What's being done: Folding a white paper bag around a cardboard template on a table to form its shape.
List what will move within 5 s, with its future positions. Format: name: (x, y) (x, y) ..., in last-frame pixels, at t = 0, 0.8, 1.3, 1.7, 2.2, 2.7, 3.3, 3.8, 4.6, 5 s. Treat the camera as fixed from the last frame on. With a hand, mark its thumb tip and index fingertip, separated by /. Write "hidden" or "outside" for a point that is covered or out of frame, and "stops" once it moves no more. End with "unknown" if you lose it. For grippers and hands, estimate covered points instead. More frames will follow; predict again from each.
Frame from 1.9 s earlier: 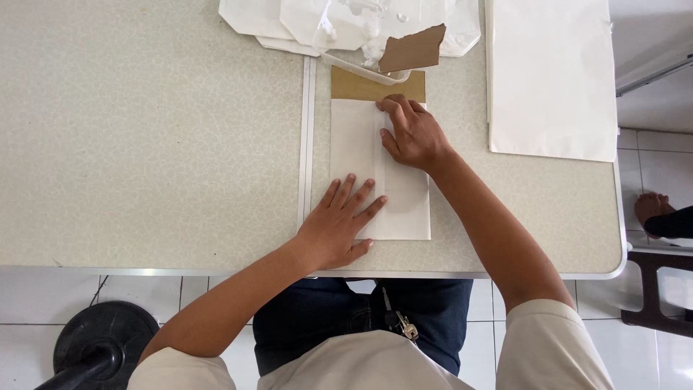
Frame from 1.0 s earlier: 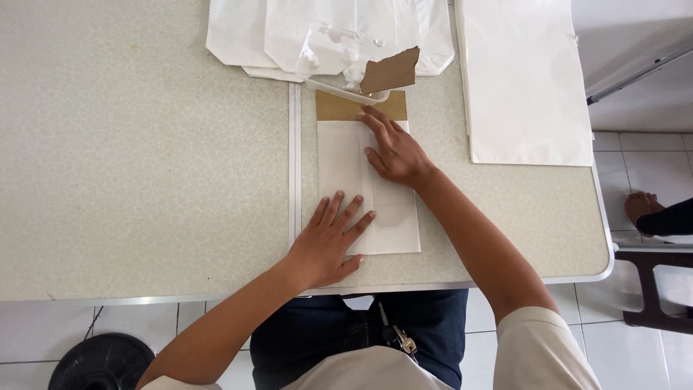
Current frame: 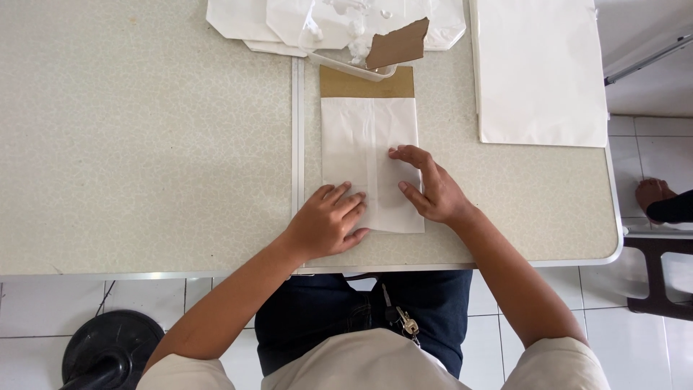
white paper bag: (371, 165) (369, 161) (369, 162) (369, 160) (369, 159) (369, 159) (368, 154) stops
left hand: (365, 232)/(365, 207) (364, 203)/(372, 194) (360, 202)/(361, 185) (348, 212)/(354, 184) (350, 198)/(356, 182) (357, 197)/(351, 173) (359, 177)/(359, 162) (374, 168)/(367, 156) (372, 161)/(365, 165) (362, 154)/(356, 155)
right hand: (403, 185)/(402, 149) (385, 208)/(390, 158) (385, 191)/(378, 143) (384, 211)/(358, 162) (388, 201)/(360, 158) (380, 182)/(343, 151) (382, 168)/(351, 131) (380, 164)/(353, 133) (387, 166)/(364, 126) (386, 157)/(369, 116)

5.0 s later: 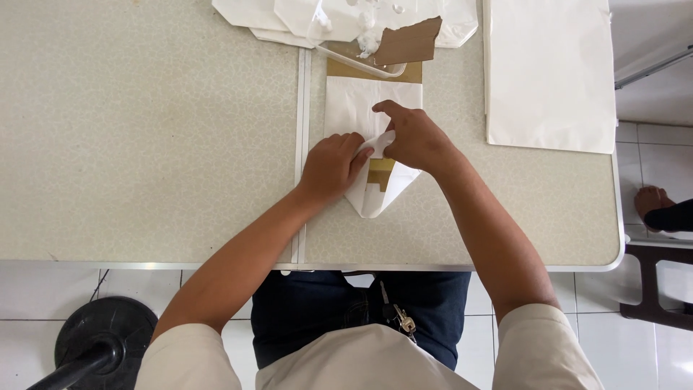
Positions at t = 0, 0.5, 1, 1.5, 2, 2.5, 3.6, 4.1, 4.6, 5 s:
left hand: (368, 150)/(361, 150) (366, 136)/(356, 148) (363, 135)/(354, 145) (367, 132)/(355, 145) (363, 126)/(355, 134) (380, 113)/(373, 118) (363, 140)/(350, 139) (340, 164)/(336, 158) (341, 169)/(335, 161) (347, 161)/(331, 159)
right hand: (392, 154)/(376, 110) (372, 141)/(377, 104) (379, 123)/(388, 104) (388, 114)/(399, 99) (394, 108)/(407, 89) (396, 111)/(407, 88) (406, 111)/(424, 77) (409, 113)/(425, 81) (418, 113)/(430, 90) (414, 110)/(429, 87)

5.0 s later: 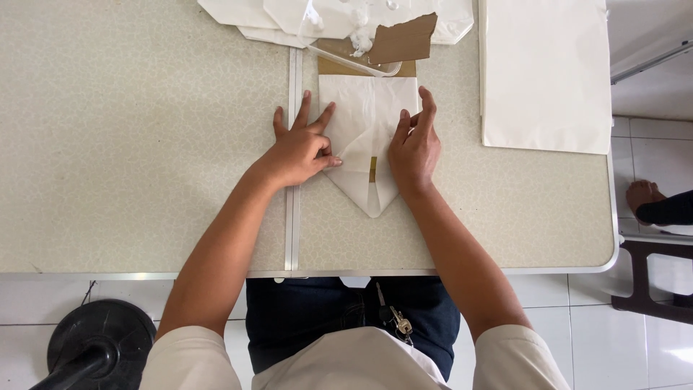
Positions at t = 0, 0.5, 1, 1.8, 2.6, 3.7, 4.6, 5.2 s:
left hand: (340, 165)/(324, 164) (335, 172)/(325, 169) (347, 159)/(329, 163) (380, 122)/(376, 123) (377, 114)/(364, 115) (362, 135)/(367, 116) (379, 148)/(376, 112) (379, 145)/(362, 110)
right hand: (409, 113)/(424, 90) (411, 114)/(428, 92) (407, 117)/(424, 93) (398, 111)/(412, 82) (392, 109)/(405, 80) (400, 114)/(428, 77) (404, 113)/(427, 78) (395, 121)/(391, 89)

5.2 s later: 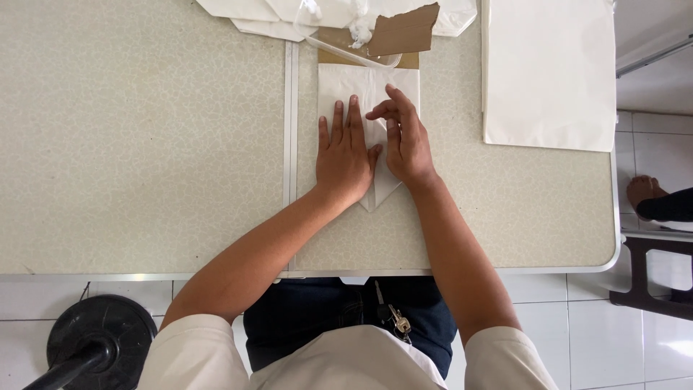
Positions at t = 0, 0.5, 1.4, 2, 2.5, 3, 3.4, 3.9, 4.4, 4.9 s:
left hand: (378, 144)/(360, 107) (377, 146)/(362, 108) (377, 145)/(365, 110) (379, 144)/(363, 109) (376, 145)/(360, 107) (378, 146)/(362, 108) (376, 146)/(362, 107) (376, 145)/(375, 107) (378, 145)/(366, 108) (379, 146)/(365, 112)
right hand: (394, 119)/(390, 86) (383, 111)/(372, 81) (389, 112)/(380, 86) (390, 118)/(394, 88) (400, 121)/(410, 94) (402, 110)/(411, 80) (386, 118)/(382, 92) (415, 122)/(430, 95) (407, 108)/(418, 86) (393, 98)/(410, 72)

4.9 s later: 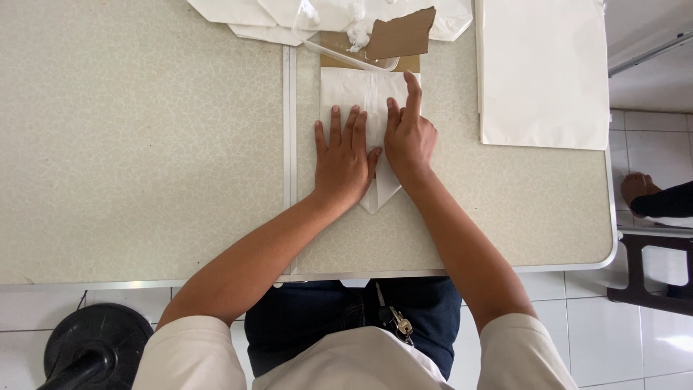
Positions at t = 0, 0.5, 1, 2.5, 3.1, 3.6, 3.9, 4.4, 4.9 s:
left hand: (378, 149)/(363, 116) (378, 147)/(363, 114) (378, 145)/(363, 113) (381, 157)/(385, 125) (379, 159)/(384, 124) (378, 158)/(383, 124) (387, 166)/(385, 124) stops
right hand: (390, 101)/(407, 76) (406, 86)/(425, 64) (384, 93)/(402, 69) (392, 223)/(415, 169) (370, 248)/(377, 200) (398, 220)/(431, 167) (376, 214)/(398, 157) (370, 207)/(396, 146) (373, 207)/(398, 148)

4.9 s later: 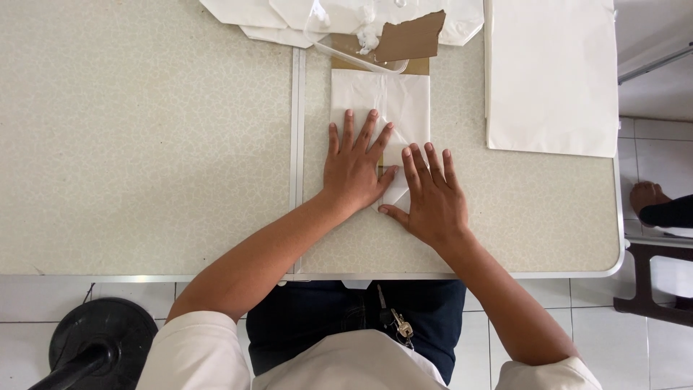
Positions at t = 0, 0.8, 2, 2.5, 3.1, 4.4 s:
white paper bag: (380, 139) (372, 144) (371, 160) stops
tan rectangular cardboard template: (380, 64) (372, 67) (358, 77) (363, 74) stops
clear plastic glue container with cardboard scrap: (361, 29) (361, 29) (348, 17) (358, 6) stops
left hand: (394, 169)/(390, 127) (384, 174)/(380, 134) (387, 181)/(378, 144) (380, 172)/(384, 130) (386, 165)/(381, 125) (380, 150)/(365, 113)
right hand: (378, 208)/(405, 149) (378, 212)/(398, 159) (373, 59)/(380, 34) (399, 77)/(393, 60) (404, 196)/(386, 183) (392, 177)/(380, 152)

